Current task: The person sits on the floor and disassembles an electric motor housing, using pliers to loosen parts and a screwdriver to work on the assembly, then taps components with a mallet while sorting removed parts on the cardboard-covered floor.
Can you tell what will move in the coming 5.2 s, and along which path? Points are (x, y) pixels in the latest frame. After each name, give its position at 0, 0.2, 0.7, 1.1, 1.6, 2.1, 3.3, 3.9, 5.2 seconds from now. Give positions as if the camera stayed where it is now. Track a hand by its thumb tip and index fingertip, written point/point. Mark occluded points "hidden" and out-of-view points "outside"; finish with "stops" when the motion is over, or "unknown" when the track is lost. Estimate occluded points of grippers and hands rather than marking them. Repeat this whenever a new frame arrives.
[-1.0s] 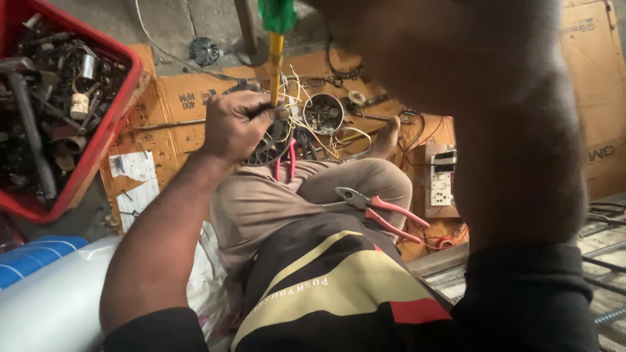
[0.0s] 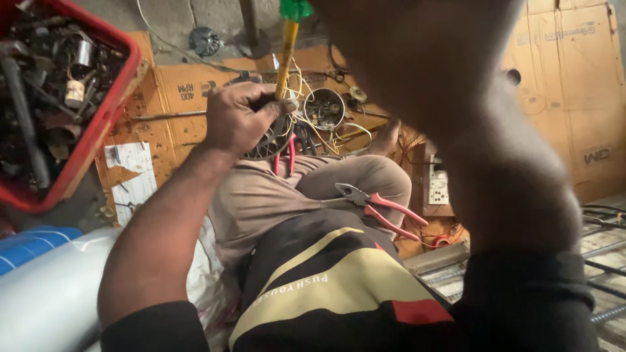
screwdriver with green handle and yellow shaft: (290, 39) (295, 47) (296, 41) (311, 40) (302, 38) (310, 54) (334, 44) (308, 42) hidden
left hand: (287, 104)/(285, 91) (292, 106)/(284, 93) (285, 103)/(284, 94) (283, 105)/(281, 94) (281, 98)/(281, 87) (288, 104)/(287, 88) (281, 98)/(276, 69) (283, 105)/(287, 84) (253, 102)/(255, 92)

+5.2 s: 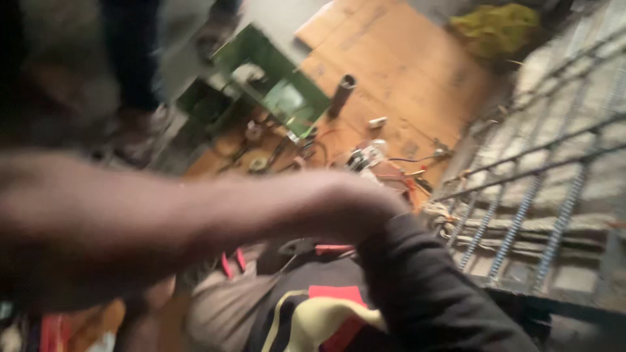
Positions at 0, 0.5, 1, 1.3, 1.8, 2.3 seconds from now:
screwdriver with green handle and yellow shaft: hidden (139, 210) (139, 199) (142, 200) (160, 168) (141, 188)
left hand: (170, 238)/(166, 230) (191, 231)/(186, 223) (193, 225)/(185, 219) (193, 227)/(188, 217) (194, 222)/(187, 216) (197, 226)/(190, 219)
right hand: (2, 296)/outside (79, 241)/(36, 225) (98, 208)/(82, 193) (144, 201)/(117, 199) unknown

